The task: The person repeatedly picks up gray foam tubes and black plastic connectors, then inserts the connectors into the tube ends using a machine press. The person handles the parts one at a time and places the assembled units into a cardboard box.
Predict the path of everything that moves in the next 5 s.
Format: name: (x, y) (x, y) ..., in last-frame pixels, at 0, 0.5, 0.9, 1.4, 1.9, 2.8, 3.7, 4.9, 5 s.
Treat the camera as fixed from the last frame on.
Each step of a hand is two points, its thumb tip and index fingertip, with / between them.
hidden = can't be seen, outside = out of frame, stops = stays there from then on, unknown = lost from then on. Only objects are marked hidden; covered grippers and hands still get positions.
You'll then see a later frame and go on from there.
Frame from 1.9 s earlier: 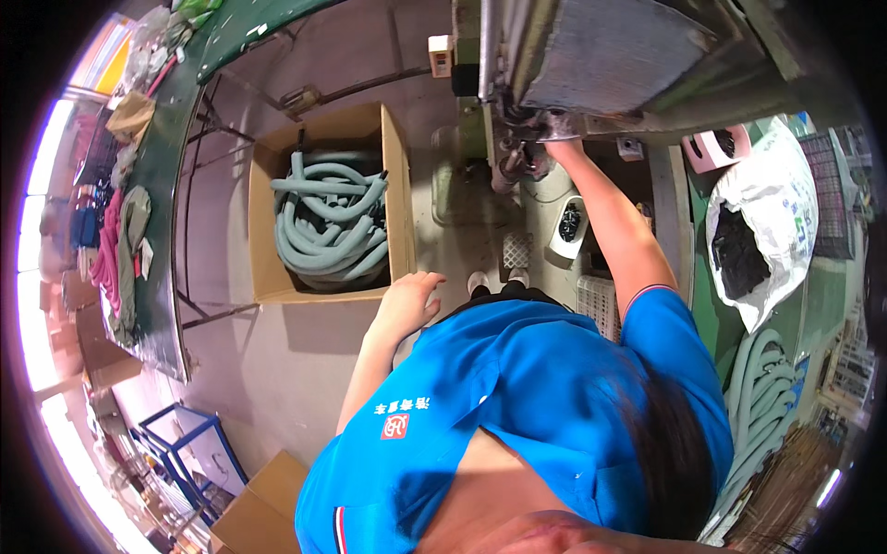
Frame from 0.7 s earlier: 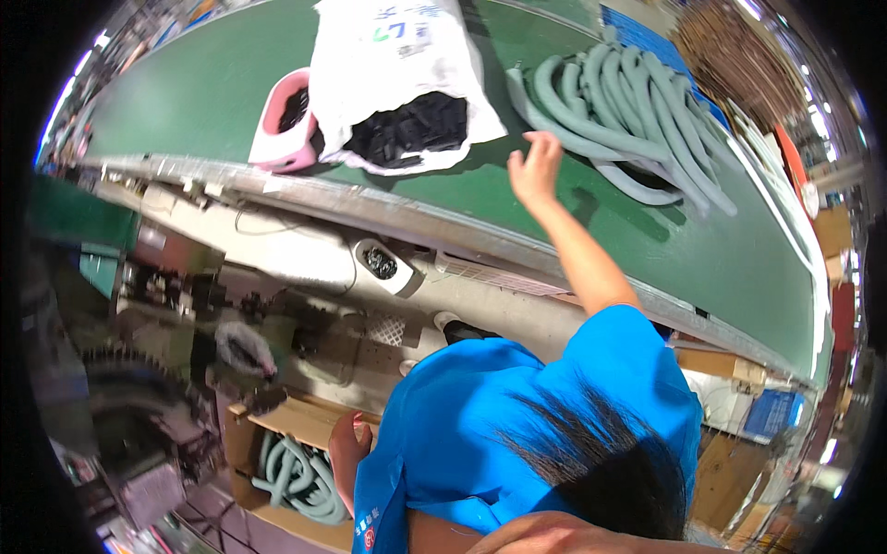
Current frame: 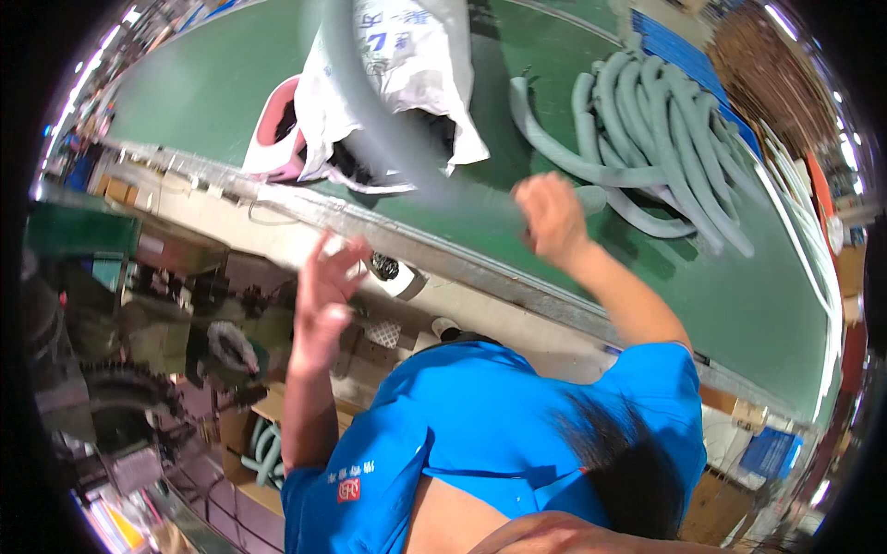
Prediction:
curved gray foam tube: (423, 177) (284, 441) (299, 437) (301, 450) (289, 471) (258, 478) (255, 465) (275, 484) (284, 487)
black plastic connector: hidden hidden (336, 248) (328, 363) (299, 399) (233, 383) (245, 373) (295, 412) (298, 438)
left hand: (345, 293)/(329, 230) (297, 455)/(264, 418) (336, 428)/(311, 409) (343, 453)/(321, 424) (324, 465)/(299, 448) (262, 441)/(249, 428) (264, 438)/(248, 427) (306, 478)/(288, 466) (314, 477)/(297, 467)
right hand: (518, 216)/(520, 195) (394, 179)/(394, 172) (342, 264)/(322, 254) (338, 381)/(311, 376) (272, 387)/(302, 385) (208, 364)/(213, 357) (223, 349)/(227, 349) (219, 413)/(242, 428) (235, 410)/(259, 431)

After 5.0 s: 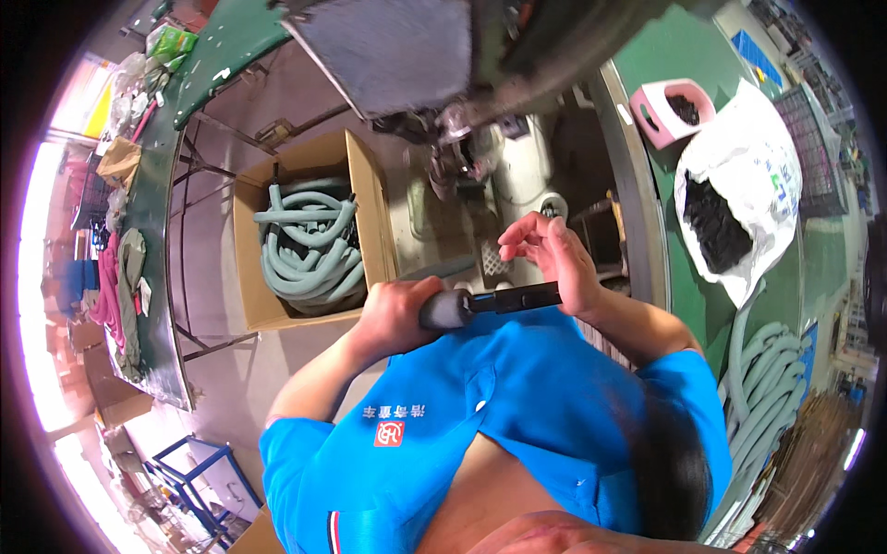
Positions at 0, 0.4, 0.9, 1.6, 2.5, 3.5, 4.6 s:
curved gray foam tube: (438, 307) (435, 304) (513, 287) (610, 271) (575, 266) (544, 318) (444, 231)
black plastic connector: (527, 296) (546, 337) (359, 234) hidden hidden hidden hidden
black plastic connector: hidden hidden hidden hidden hidden (641, 255) (479, 200)
left hand: (437, 320)/(437, 295) (496, 341)/(494, 320) (408, 245)/(399, 229) (676, 293)/(665, 148) (582, 273)/(602, 203) (561, 349)/(600, 287) (450, 250)/(441, 216)
right hand: (558, 218)/(501, 242) (561, 274)/(525, 317) (613, 233)/(635, 227) (528, 341)/(535, 323) (701, 230)/(711, 231) (648, 241)/(610, 247) (477, 164)/(495, 182)

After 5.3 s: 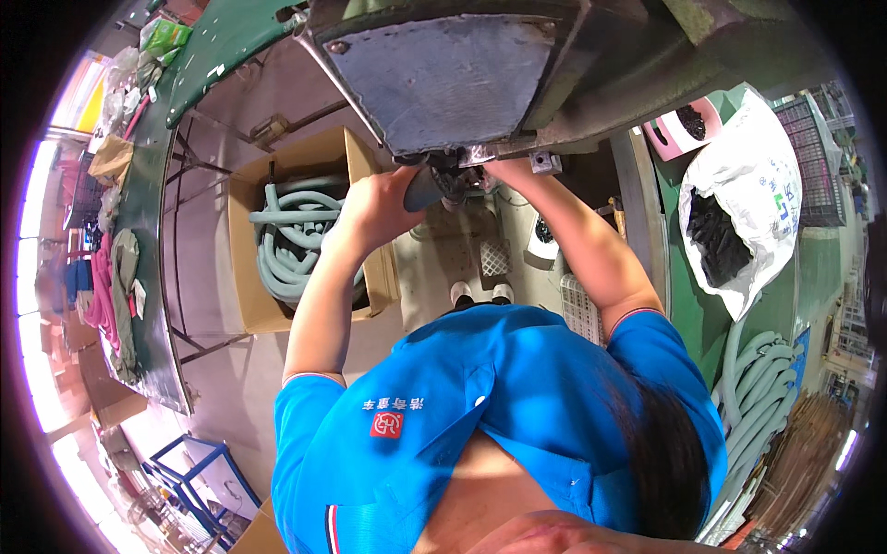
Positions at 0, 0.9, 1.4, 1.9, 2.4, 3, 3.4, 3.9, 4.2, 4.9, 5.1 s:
curved gray foam tube: (417, 194) (398, 224) (369, 232) (427, 290) (545, 327) (561, 332) (569, 327) (432, 324) (234, 323) (287, 262) (287, 262)
black plastic connector: hidden hidden hidden hidden (739, 309) (730, 307) (735, 299) (401, 256) (229, 244) hidden hidden
black plastic connector: (452, 177) (458, 174) (453, 171) (496, 205) (427, 221) (479, 226) (516, 252) (321, 332) (285, 231) (322, 218) (322, 218)
left hand: (417, 208)/(419, 172) (425, 213)/(427, 179) (420, 202)/(426, 161) (469, 284)/(466, 237) (489, 362)/(506, 280) (560, 372)/(537, 288) (589, 347)/(584, 327) (419, 407)/(418, 366) (295, 287)/(279, 259) (410, 328)/(408, 308) (408, 308)/(406, 287)
right hand: (461, 128)/(467, 109) (466, 127)/(466, 127) (471, 112)/(463, 128) (520, 239)/(509, 243) (530, 344)/(556, 323) (577, 362)/(602, 339) (577, 388)/(602, 362) (615, 286)/(625, 265) (512, 185)/(509, 177) (494, 130)/(495, 123) (497, 137)/(497, 129)

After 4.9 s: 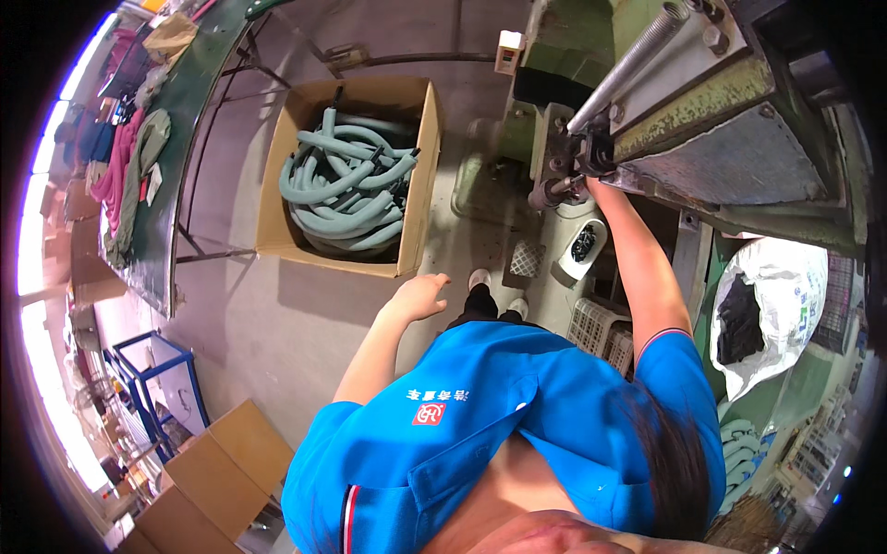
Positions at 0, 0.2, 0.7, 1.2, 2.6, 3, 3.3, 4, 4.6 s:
curved gray foam tube: (711, 432) (711, 432) (711, 432) (711, 432) (548, 337) (529, 322) (498, 328) (483, 180) (439, 215)
black plastic connector: hidden hidden hidden hidden hidden (706, 368) (667, 369) (577, 180) (565, 177)
left hand: (442, 304)/(446, 283) (448, 285)/(452, 262) (460, 299)/(466, 275) (510, 329)/(520, 306) (609, 408)/(633, 358) (587, 383)/(622, 344) (537, 374)/(581, 340) (496, 203)/(502, 168) (492, 210)/(497, 177)
right hand: (585, 143)/(588, 136) (596, 153)/(597, 145) (560, 169)/(561, 171) (685, 299)/(691, 296) (720, 320)/(721, 323) (693, 381)/(702, 350) (654, 387)/(655, 356) (599, 158)/(604, 147) (601, 148)/(595, 153)

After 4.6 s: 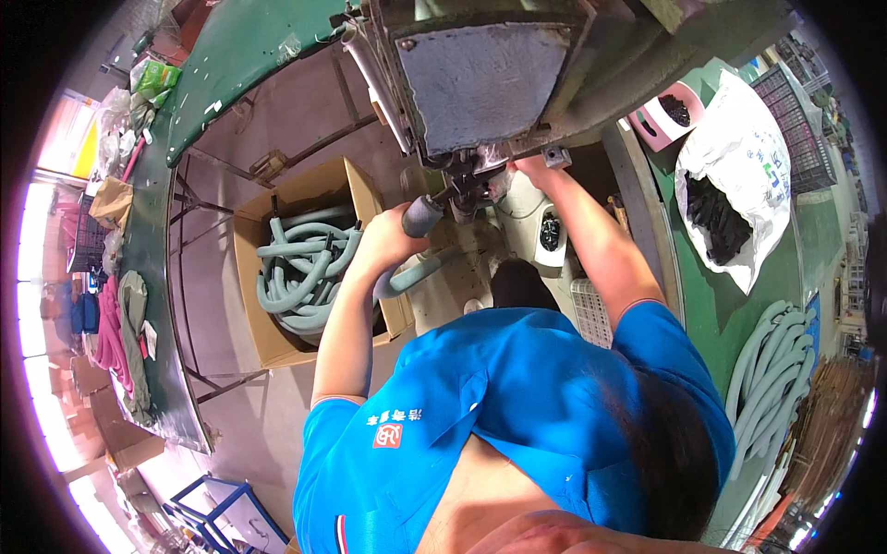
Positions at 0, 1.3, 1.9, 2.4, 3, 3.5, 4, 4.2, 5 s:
curved gray foam tube: (392, 270) (401, 276) (419, 314) (512, 308) (560, 259) (580, 292) (542, 296) (527, 301) (525, 323)
black plastic connector: (471, 186) (470, 216) (574, 335) (430, 237) hidden hidden (650, 205) (621, 211) hidden
left hand: (423, 245)/(417, 215) (414, 289)/(403, 262) (518, 334)/(522, 319) (466, 266)/(451, 244) (666, 266)/(613, 158) (690, 318)/(690, 244) (622, 280)/(613, 235) (594, 290)/(583, 246) (594, 337)/(603, 288)
right hand: (499, 143)/(498, 150) (458, 170)/(470, 185) (585, 295)/(556, 297) (647, 232)/(639, 226) (581, 334)/(576, 297) (569, 354)/(559, 315) (585, 295)/(585, 262) (674, 218)/(676, 215) (666, 269)/(654, 250)

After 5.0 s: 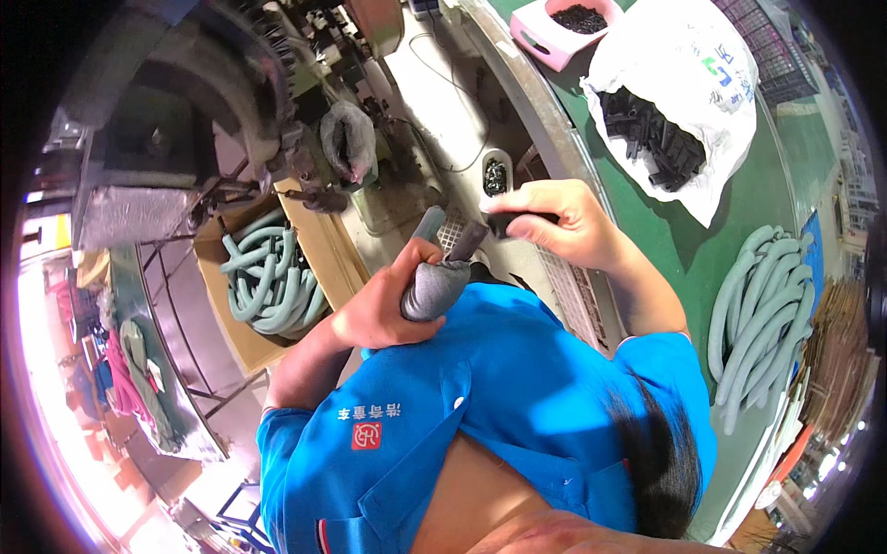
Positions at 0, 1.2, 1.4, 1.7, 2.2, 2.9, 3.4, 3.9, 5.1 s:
curved gray foam tube: (424, 298) (302, 329) (289, 321) (293, 321) (303, 306) (286, 273) (288, 275) (284, 275) (309, 333)
black plastic connector: (516, 222) (365, 257) (353, 254) (346, 286) (343, 222) (312, 188) (334, 172) (304, 185) (328, 254)
left hand: (439, 324)/(441, 267) (379, 356)/(371, 308) (370, 352)/(364, 305) (368, 359)/(371, 307) (329, 298)/(327, 252) (306, 254)/(310, 210) (308, 253)/(310, 206) (303, 253)/(302, 200) (328, 345)/(317, 289)
right hand: (511, 232)/(494, 208) (350, 261)/(364, 251) (341, 256)/(351, 243) (334, 283)/(353, 269) (337, 180)/(364, 196) (341, 130)/(345, 139) (349, 139)/(357, 128) (338, 145)/(341, 148) (288, 183)/(295, 185)

